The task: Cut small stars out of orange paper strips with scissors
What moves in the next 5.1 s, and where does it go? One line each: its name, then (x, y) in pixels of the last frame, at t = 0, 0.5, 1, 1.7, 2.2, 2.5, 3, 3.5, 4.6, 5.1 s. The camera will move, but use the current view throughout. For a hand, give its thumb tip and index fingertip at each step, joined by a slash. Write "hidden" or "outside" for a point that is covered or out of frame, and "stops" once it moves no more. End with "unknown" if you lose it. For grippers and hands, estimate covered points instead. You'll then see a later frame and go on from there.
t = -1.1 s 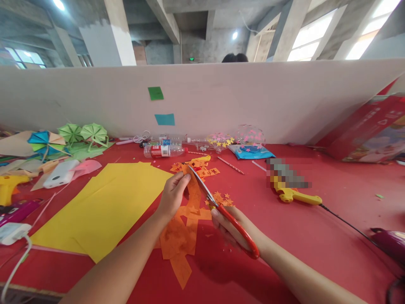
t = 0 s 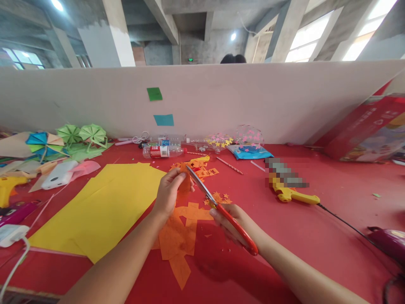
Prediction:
orange paper strip: (184, 183) (180, 181) (180, 180) (180, 177) (160, 170) (161, 169) (161, 168) (161, 167) (173, 188) (173, 188)
left hand: (186, 173)/(187, 179) (185, 170)/(186, 175) (185, 169)/(186, 176) (195, 178)/(201, 193) (181, 171)/(184, 181) (181, 172)/(185, 184) (181, 172)/(184, 184) (181, 172)/(184, 184) (186, 179)/(191, 197) (187, 179)/(192, 196)
right hand: (204, 213)/(226, 223) (204, 211)/(225, 224) (205, 210)/(225, 222) (213, 201)/(221, 222) (204, 213)/(223, 225) (204, 214)/(221, 227) (203, 211)/(222, 226) (202, 212)/(223, 225) (207, 210)/(215, 230) (205, 209)/(219, 229)

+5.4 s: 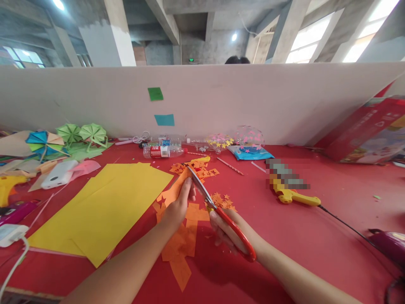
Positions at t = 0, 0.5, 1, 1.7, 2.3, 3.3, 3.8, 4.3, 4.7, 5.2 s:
orange paper strip: (173, 189) (168, 178) (172, 161) (174, 161) (174, 161) (179, 158) (180, 158) (170, 162) stops
left hand: (188, 180)/(192, 199) (184, 175)/(188, 186) (180, 172)/(181, 177) (183, 172)/(185, 177) (183, 172)/(186, 177) (179, 169)/(175, 183) (179, 169)/(174, 184) (180, 172)/(179, 183) (183, 173)/(184, 183) (185, 174)/(187, 186)
right hand: (206, 209)/(218, 227) (204, 209)/(221, 226) (201, 215)/(219, 230) (206, 214)/(218, 231) (206, 211)/(218, 230) (203, 220)/(221, 232) (203, 221)/(221, 233) (207, 212)/(222, 231) (205, 214)/(219, 231) (207, 211)/(222, 230)

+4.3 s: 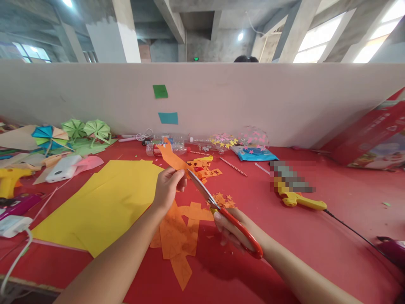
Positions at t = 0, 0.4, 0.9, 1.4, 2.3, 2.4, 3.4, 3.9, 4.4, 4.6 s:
orange paper strip: (173, 160) (171, 159) (172, 162) (172, 161) (189, 156) (189, 157) (201, 159) stops

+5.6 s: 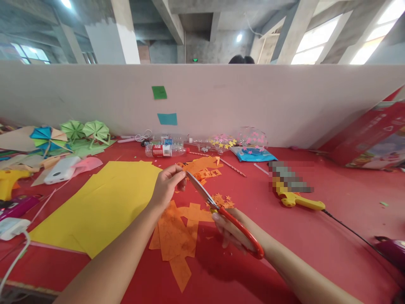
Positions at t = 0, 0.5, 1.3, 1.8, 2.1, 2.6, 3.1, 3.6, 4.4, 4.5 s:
orange paper strip: (201, 164) (199, 164) (197, 165) (194, 160) (190, 156) (187, 157) (188, 158) (189, 159) (200, 167) (201, 168)

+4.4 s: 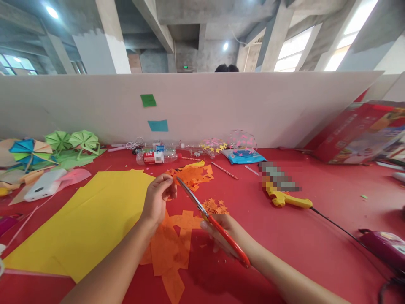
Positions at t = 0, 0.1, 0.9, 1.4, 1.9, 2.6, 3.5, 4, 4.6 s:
orange paper strip: (190, 174) (192, 174) (194, 178) (195, 185) (194, 191) (194, 194) (194, 193) (190, 196) (189, 196)
left hand: (173, 180)/(172, 185) (174, 180)/(174, 185) (174, 180)/(173, 189) (175, 182)/(173, 193) (173, 184)/(172, 195) (173, 185)/(171, 195) (173, 181)/(173, 189) stops

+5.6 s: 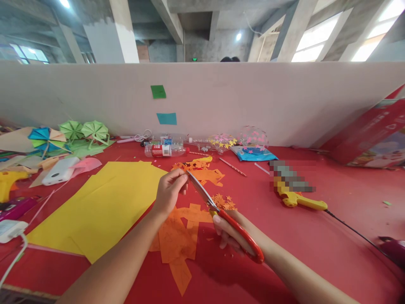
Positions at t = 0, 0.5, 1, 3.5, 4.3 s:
red-handled scissors: (219, 212) (218, 212) (217, 212) (228, 197) (221, 208)
orange paper strip: (204, 175) (206, 174) (207, 175) (211, 216) (187, 178)
left hand: (186, 175)/(186, 187) (187, 174)/(190, 182) (187, 175)/(189, 184) (215, 202)/(213, 209) (188, 177)/(191, 179)
right hand: (209, 214)/(222, 234) (209, 213)/(219, 234) (205, 213)/(220, 235) (216, 209)/(225, 215) (210, 218)/(233, 221)

